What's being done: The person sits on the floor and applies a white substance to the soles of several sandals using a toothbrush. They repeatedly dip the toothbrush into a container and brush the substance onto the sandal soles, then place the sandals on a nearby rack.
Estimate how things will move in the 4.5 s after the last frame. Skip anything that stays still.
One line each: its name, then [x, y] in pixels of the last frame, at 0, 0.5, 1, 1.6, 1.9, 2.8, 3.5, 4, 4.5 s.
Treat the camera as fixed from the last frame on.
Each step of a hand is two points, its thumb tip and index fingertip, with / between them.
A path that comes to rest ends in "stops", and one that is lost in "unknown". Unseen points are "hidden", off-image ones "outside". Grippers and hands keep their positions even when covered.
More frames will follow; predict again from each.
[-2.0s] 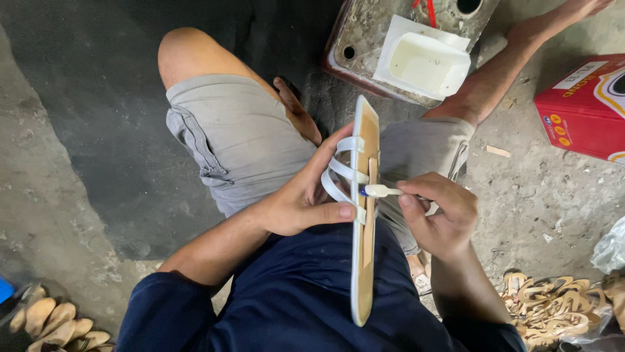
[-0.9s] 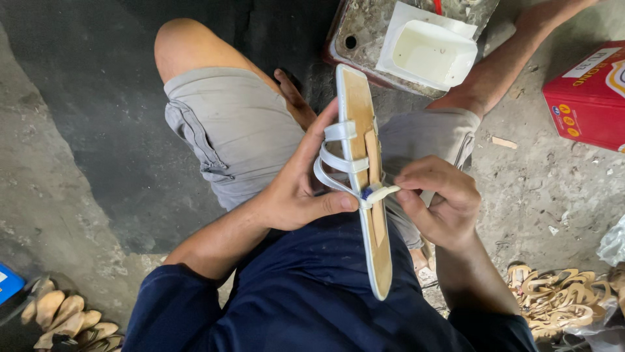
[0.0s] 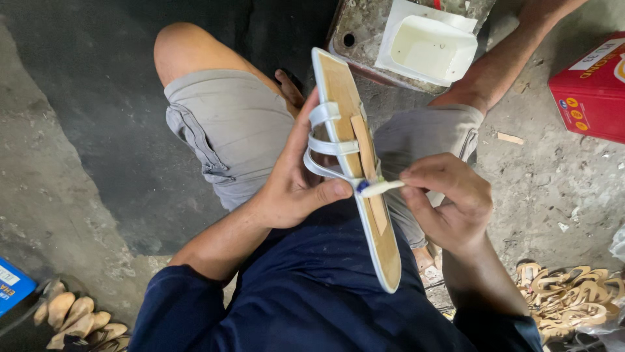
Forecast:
white and blue toothbrush: [396, 184] [401, 181] [402, 184] [440, 224] [490, 178] hidden [387, 158] [385, 183] [400, 164]
pale blue strappy sandal with tan sole: [355, 170] [356, 172] [343, 154] [343, 130] [391, 127] [325, 115] [352, 133] [339, 108] [357, 116]
left hand: [348, 190]/[317, 91] [351, 195]/[318, 98] [348, 188]/[294, 95] [327, 129]/[294, 76] [366, 149]/[346, 91] [348, 133]/[311, 99] [344, 139]/[339, 148] [344, 119]/[330, 113] [356, 151]/[347, 102]
right hand: [405, 184]/[408, 177] [408, 182]/[411, 174] [409, 182]/[412, 174] [406, 220]/[422, 195] [437, 158]/[449, 158] [482, 90]/[483, 85] [385, 161]/[385, 149] [386, 187]/[385, 175] [399, 169]/[402, 156]

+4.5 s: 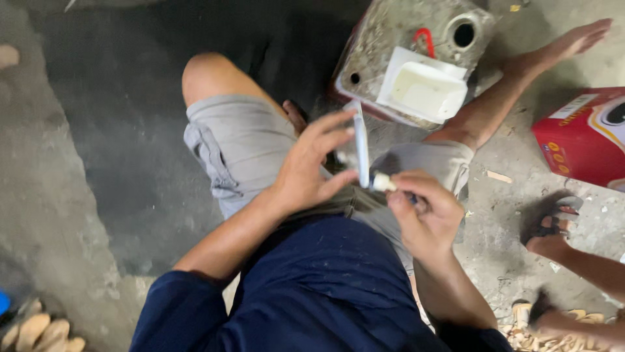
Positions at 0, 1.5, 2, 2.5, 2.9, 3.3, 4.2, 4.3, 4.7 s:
white and blue toothbrush: [396, 189] [399, 190] [402, 179] [397, 209] [460, 90] [463, 143] [397, 182] [399, 180] [394, 198]
pale blue strappy sandal with tan sole: [358, 145] [375, 168] [373, 165] [370, 160] [344, 154] [339, 127] [366, 135] [366, 136] [364, 130]
left hand: [356, 177]/[350, 132] [358, 200]/[371, 133] [353, 188]/[366, 133] [352, 183]/[364, 127] [325, 144]/[343, 159] [326, 157]/[336, 144] [352, 195]/[356, 175] [353, 196]/[356, 175] [350, 187]/[356, 169]
right hand: [395, 193]/[398, 182] [403, 194]/[405, 185] [407, 183]/[410, 176] [409, 211]/[404, 205] [455, 91]/[455, 86] [461, 142]/[461, 136] [406, 183]/[406, 174] [404, 183]/[406, 175] [399, 195]/[400, 190]

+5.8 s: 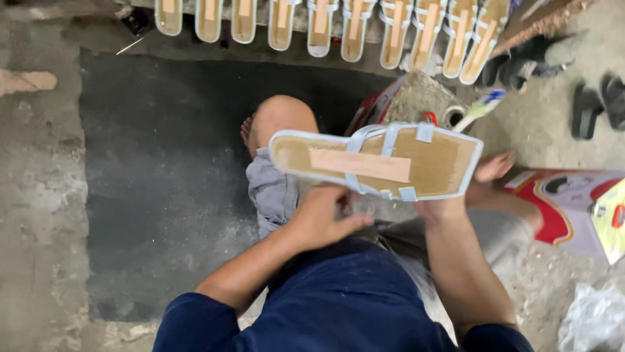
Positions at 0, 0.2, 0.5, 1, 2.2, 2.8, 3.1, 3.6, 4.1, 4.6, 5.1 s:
white and blue toothbrush: [467, 119] [470, 109] [436, 99] [419, 155] hidden [400, 184] [419, 191] [414, 234] [455, 206] [454, 212] [453, 219]
pale blue strappy sandal with tan sole: [376, 162] [380, 153] [355, 146] [57, 24] [178, 20] stops
pale blue strappy sandal with tan sole: hidden hidden hidden hidden hidden hidden [234, 72] [342, 206] [378, 195] [399, 182] [438, 183]
left hand: [369, 222]/[362, 195] [346, 210]/[342, 174] [326, 166]/[321, 100] [157, 91]/[85, 67] [10, 59]/outside unknown
right hand: [444, 149]/[428, 132] [450, 136]/[433, 124] [418, 126]/[404, 116] [396, 152]/[404, 150] unknown

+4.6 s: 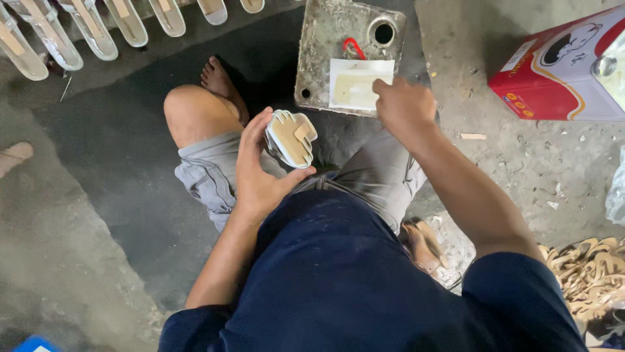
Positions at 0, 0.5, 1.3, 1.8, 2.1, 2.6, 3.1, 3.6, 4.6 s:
white and blue toothbrush: [374, 145] [359, 157] [350, 158] [355, 161] [363, 169] [357, 172] [365, 159] [361, 166] [350, 159]
pale blue strappy sandal with tan sole: [290, 139] [317, 129] [320, 139] [329, 156] [332, 164] [326, 162] [334, 179] [336, 193] [314, 190]
left hand: [312, 171]/[267, 117] [333, 172]/[305, 149] [336, 180]/[307, 162] [335, 197]/[313, 149] [338, 210]/[310, 147] [335, 208]/[305, 128] [333, 219]/[319, 131] [324, 216]/[317, 125] [286, 153]/[303, 107]
right hand: [381, 99]/[378, 94] [369, 165]/[366, 153] [359, 164]/[357, 155] [364, 165]/[362, 157] [367, 173]/[365, 166] [362, 174]/[361, 166] [367, 160]/[366, 155] [368, 163]/[366, 158] [355, 157]/[355, 151]

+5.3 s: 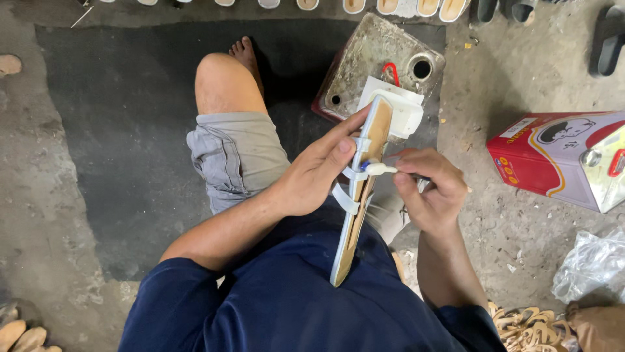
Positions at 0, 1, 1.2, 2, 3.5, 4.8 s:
white and blue toothbrush: [393, 170] [421, 118] [425, 126] [384, 178] [389, 193] [382, 192]
pale blue strappy sandal with tan sole: [360, 188] [341, 178] [336, 179] [359, 194] [364, 175] [355, 179]
left hand: [348, 146]/[367, 111] [318, 135]/[341, 133] [313, 138]/[328, 123] [346, 159]/[352, 125] [361, 190]/[343, 103] [340, 187]/[341, 117]
right hand: [394, 176]/[399, 169] [401, 116]/[399, 114] [414, 130]/[414, 126] [387, 178]/[391, 173] [393, 195]/[396, 190] [387, 193]/[386, 186]

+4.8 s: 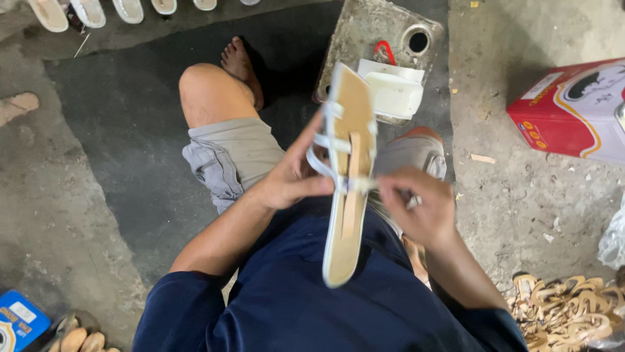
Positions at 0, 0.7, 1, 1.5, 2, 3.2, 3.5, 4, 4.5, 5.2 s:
white and blue toothbrush: [379, 184] [432, 112] [399, 167] [373, 182] [400, 213] [437, 138] [379, 174] [369, 185] [374, 184] [395, 153]
pale blue strappy sandal with tan sole: [348, 174] [317, 142] [331, 131] [328, 124] [322, 112] [317, 137] [335, 139] [333, 132] [338, 133] [364, 155]
left hand: [330, 185]/[328, 107] [305, 143]/[294, 92] [320, 146]/[295, 85] [321, 145]/[292, 80] [312, 116]/[283, 75] [335, 150]/[303, 129] [345, 153]/[322, 149] [343, 144]/[325, 137] [348, 153]/[330, 119] [365, 214]/[362, 132]
right hand: [385, 184]/[383, 178] [417, 116]/[418, 111] [401, 168]/[396, 156] [378, 184]/[378, 176] [371, 204]/[395, 185] [430, 141]/[426, 131] [383, 182]/[379, 167] [371, 193]/[369, 180] [374, 189]/[376, 178] [394, 162]/[399, 149]

